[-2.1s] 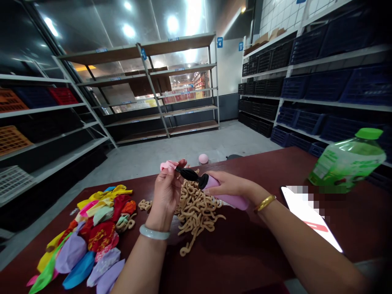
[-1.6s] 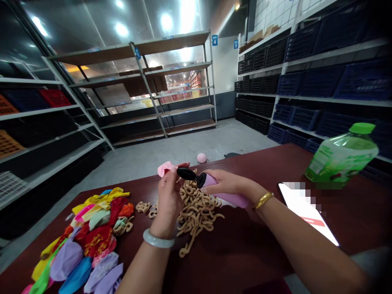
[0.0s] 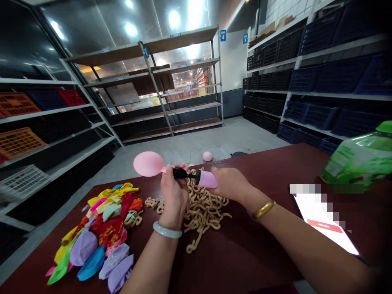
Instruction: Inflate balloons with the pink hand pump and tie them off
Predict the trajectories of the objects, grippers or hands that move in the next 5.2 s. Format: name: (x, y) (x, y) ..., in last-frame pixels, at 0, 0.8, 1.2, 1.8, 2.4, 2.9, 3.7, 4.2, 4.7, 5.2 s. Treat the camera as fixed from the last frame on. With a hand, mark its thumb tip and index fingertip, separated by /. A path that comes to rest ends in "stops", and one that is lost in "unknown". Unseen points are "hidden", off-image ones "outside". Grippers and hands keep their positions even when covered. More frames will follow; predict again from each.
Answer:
pink balloon: (148, 163) (113, 172) (145, 168) (107, 171) (149, 166) (115, 167) (149, 167) (105, 169) (144, 169) (114, 168)
left hand: (172, 164)/(174, 168) (144, 166)/(142, 171) (177, 168)/(177, 173) (144, 165)/(141, 171) (180, 169)/(180, 174) (151, 165)/(149, 169) (182, 169)/(181, 174) (146, 165)/(145, 170) (178, 169)/(178, 173) (155, 166)/(153, 170)
right hand: (211, 187)/(214, 177) (217, 190)/(219, 181) (210, 195)/(211, 184) (216, 192)/(216, 181) (213, 194)/(214, 182) (214, 195)/(215, 184) (213, 197)/(214, 186) (217, 194)/(217, 183) (217, 191)/(219, 181) (213, 185)/(217, 176)

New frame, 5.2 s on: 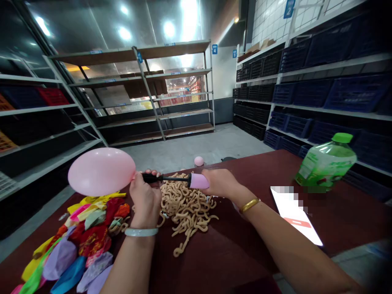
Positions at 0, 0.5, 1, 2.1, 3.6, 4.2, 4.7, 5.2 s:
pink balloon: (102, 171) (128, 172) (98, 176) (115, 168) (84, 179) (114, 168) (82, 178) (118, 174)
left hand: (145, 170)/(142, 174) (164, 172)/(163, 177) (146, 170)/(143, 174) (157, 171)/(156, 176) (141, 170)/(140, 175) (162, 171)/(161, 175) (143, 170)/(142, 175) (170, 173)/(169, 177)
right hand: (201, 189)/(206, 180) (206, 189)/(207, 180) (201, 190)/(204, 181) (199, 192)/(203, 184) (207, 193)/(209, 182) (200, 196)/(202, 185) (208, 193)/(210, 183) (202, 197)/(204, 186)

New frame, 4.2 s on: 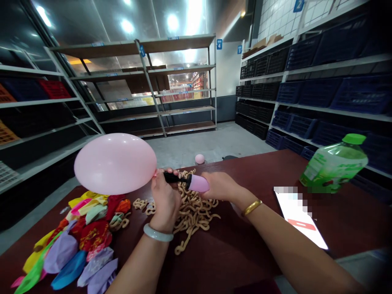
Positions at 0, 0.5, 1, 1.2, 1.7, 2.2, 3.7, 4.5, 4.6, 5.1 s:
pink balloon: (115, 163) (82, 173) (119, 169) (110, 164) (103, 172) (128, 167) (153, 142) (167, 145) (167, 147) (183, 147)
pink hand pump: (200, 184) (209, 180) (203, 184) (204, 183) (208, 183) (202, 185) (228, 202) (222, 212) stops
tan hook-shaped balloon tie: hidden hidden hidden hidden hidden hidden hidden (203, 171) (204, 173) (196, 179)
left hand: (164, 168)/(163, 171) (145, 166)/(143, 171) (173, 170)/(171, 174) (160, 168)/(158, 172) (155, 169)/(153, 173) (174, 171)/(175, 175) (172, 171)/(170, 176) (184, 172)/(182, 178) (185, 172)/(185, 178) (197, 176)/(197, 180)
right hand: (202, 194)/(204, 183) (210, 192)/(213, 181) (204, 195)/(206, 184) (206, 195)/(208, 184) (212, 194)/(213, 184) (202, 197)/(199, 179) (211, 185)/(216, 176) (204, 168)/(206, 169) (203, 170)/(206, 170) (197, 181)/(196, 182)

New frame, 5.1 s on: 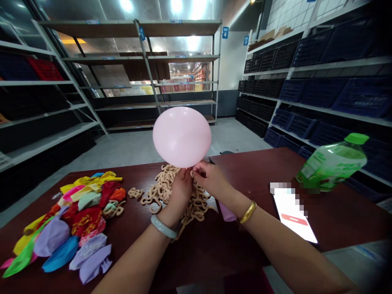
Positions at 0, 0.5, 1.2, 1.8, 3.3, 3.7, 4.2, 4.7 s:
pink balloon: (182, 137) (184, 141) (187, 140) (174, 139) (184, 138) stops
tan hook-shaped balloon tie: (194, 171) (197, 174) (189, 169) (187, 164) (190, 176) (194, 173) stops
right hand: (194, 173)/(193, 174) (197, 174)/(195, 175) (191, 163)/(187, 167) (186, 169)/(187, 173) (193, 171)/(190, 173) (195, 170)/(192, 169) (199, 171)/(196, 170) (194, 169)/(191, 169)

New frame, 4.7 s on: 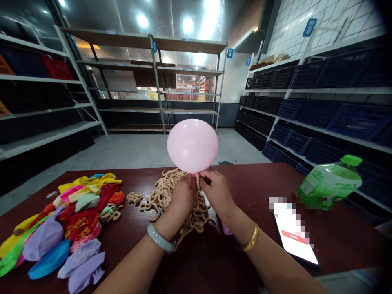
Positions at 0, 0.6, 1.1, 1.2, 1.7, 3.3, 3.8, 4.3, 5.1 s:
pink balloon: (192, 145) (200, 144) (188, 144) (189, 143) (190, 144) (196, 145) (193, 146) (186, 147) (190, 145)
right hand: (199, 177)/(195, 177) (197, 179)/(197, 179) (197, 178)/(200, 180) (197, 177)/(199, 178) (200, 177)/(203, 179) (199, 178)/(198, 181) (202, 176)/(202, 176) stops

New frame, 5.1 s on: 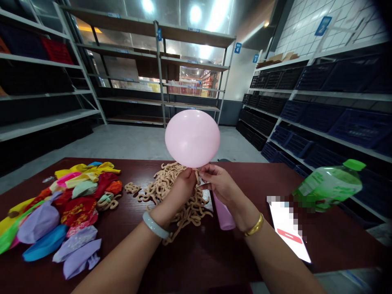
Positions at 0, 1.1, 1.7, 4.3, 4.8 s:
tan hook-shaped balloon tie: (197, 176) (202, 177) (209, 175) hidden hidden
lavender uninflated balloon: (82, 257) (82, 257) (82, 257) (82, 257) (91, 247)
left hand: (197, 171)/(197, 176) (203, 171)/(200, 178) (210, 173)/(202, 182) unknown
right hand: (200, 174)/(202, 174) (203, 168)/(208, 170) (208, 164)/(207, 168) (114, 192)/(113, 187) (92, 221)/(103, 221)

